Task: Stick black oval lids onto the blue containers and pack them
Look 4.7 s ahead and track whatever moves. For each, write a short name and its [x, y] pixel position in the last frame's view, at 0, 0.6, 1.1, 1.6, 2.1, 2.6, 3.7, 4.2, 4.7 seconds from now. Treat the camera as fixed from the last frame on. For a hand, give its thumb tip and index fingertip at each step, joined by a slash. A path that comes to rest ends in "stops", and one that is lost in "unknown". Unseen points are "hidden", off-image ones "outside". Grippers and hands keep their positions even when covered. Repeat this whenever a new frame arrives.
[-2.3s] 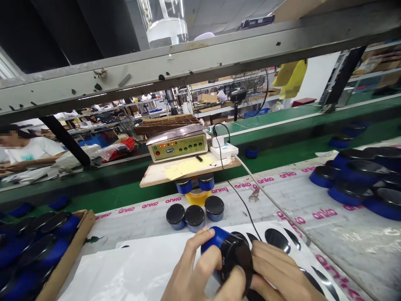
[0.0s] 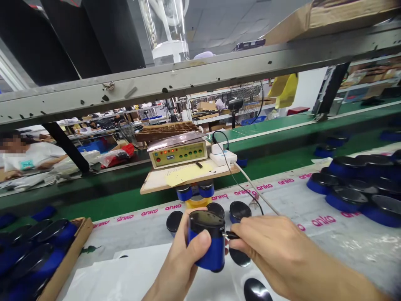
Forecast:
blue container with black lid: [207, 239] [226, 241] [234, 252] [264, 213] [260, 216] stops
blue container with black lid: hidden hidden hidden [330, 180] [330, 180] [330, 180] [327, 185] [217, 276] [190, 281]
black cable with plug: [233, 236] [255, 255] [256, 243] [304, 223] [324, 230] [326, 202] [328, 185] [292, 216] [213, 284]
left hand: [206, 227]/[206, 214] [229, 257]/[246, 248] [226, 252]/[230, 216] [274, 231]/[271, 203] [266, 200]/[260, 197] [236, 165]/[236, 160] [246, 239]/[260, 232] [208, 266]/[215, 230] [173, 264]/[197, 249]
right hand: [238, 239]/[244, 258] [254, 254]/[248, 270] [262, 258]/[256, 264] [311, 197]/[296, 207] [310, 226]/[323, 238] [317, 199]/[327, 204] [327, 186]/[331, 186] unknown

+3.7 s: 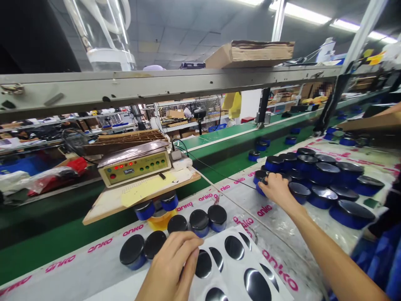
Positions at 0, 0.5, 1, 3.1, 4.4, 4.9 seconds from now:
blue container with black lid: [133, 251] [133, 251] [133, 251] [133, 251] [104, 261] [100, 264]
blue container with black lid: [155, 245] [155, 245] [155, 245] [155, 245] [155, 245] [145, 243]
blue container with black lid: [262, 181] outside outside [147, 288] [183, 282] [183, 282]
black cable with plug: [263, 181] [237, 216] outside [212, 247] hidden [195, 221]
left hand: [196, 252]/[208, 241] outside/[162, 253] outside/[142, 284] outside/[145, 259] [97, 282]/[107, 251] [150, 255]/[151, 230]

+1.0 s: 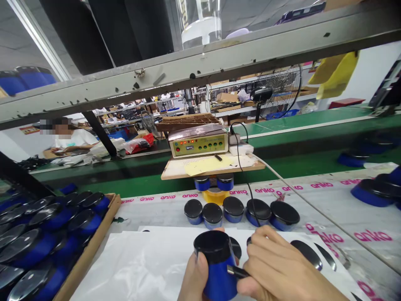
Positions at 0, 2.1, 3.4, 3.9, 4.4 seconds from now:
blue container with black lid: [194, 211] [194, 211] [176, 209] stops
blue container with black lid: [212, 215] [212, 215] [212, 215] [204, 208] [204, 210]
blue container with black lid: [215, 263] [214, 242] [245, 255] stops
black cable with plug: [238, 272] [295, 241] hidden [267, 208] [277, 208]
left hand: [197, 246]/[219, 237] [219, 255]/[210, 220] [171, 220]/[176, 203] [209, 220]/[210, 201] [198, 220]/[207, 203]
right hand: [243, 281]/[258, 294] [287, 247]/[279, 246] unknown

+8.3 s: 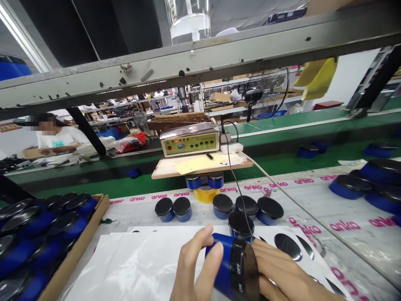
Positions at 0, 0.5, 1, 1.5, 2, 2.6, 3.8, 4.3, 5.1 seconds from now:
blue container with black lid: [222, 206] [222, 206] [222, 206] [222, 206] [222, 206] [222, 206] [222, 206] [222, 206] [209, 216]
blue container with black lid: hidden hidden [227, 254] [234, 262] [226, 249] [232, 246] hidden [275, 239] [275, 239]
black cable with plug: [256, 247] [260, 244] [264, 242] [268, 247] [254, 236] [258, 230] hidden [250, 198] [212, 203]

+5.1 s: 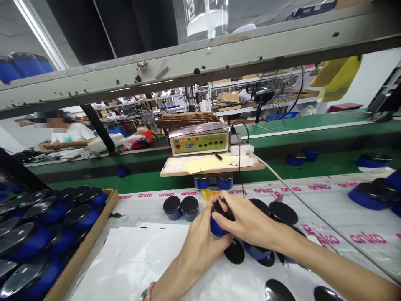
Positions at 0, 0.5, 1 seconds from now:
blue container with black lid: [221, 217] [150, 213] [153, 213]
blue container with black lid: [258, 250] [258, 250] [262, 237]
black cable with plug: [224, 205] [282, 200] [287, 191]
left hand: [229, 233]/[219, 197] [155, 210]/[149, 200] [270, 260]/[256, 220]
right hand: [217, 211]/[225, 209] [292, 208]/[290, 210] [251, 217]/[254, 204]

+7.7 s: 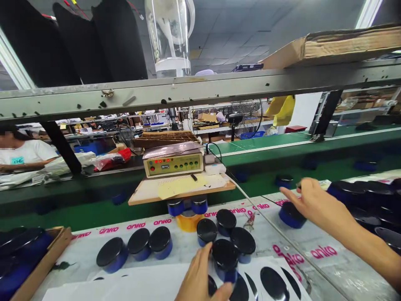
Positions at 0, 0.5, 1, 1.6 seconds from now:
blue container with black lid: [225, 259] [218, 266] [204, 283] [143, 265]
left hand: [226, 284]/[216, 243] [220, 291]/[217, 249] outside/[195, 263] [138, 273]/[132, 251]
right hand: [283, 191]/[294, 194] [215, 272]/[223, 266] [211, 250]/[219, 252] [207, 245]/[206, 244]

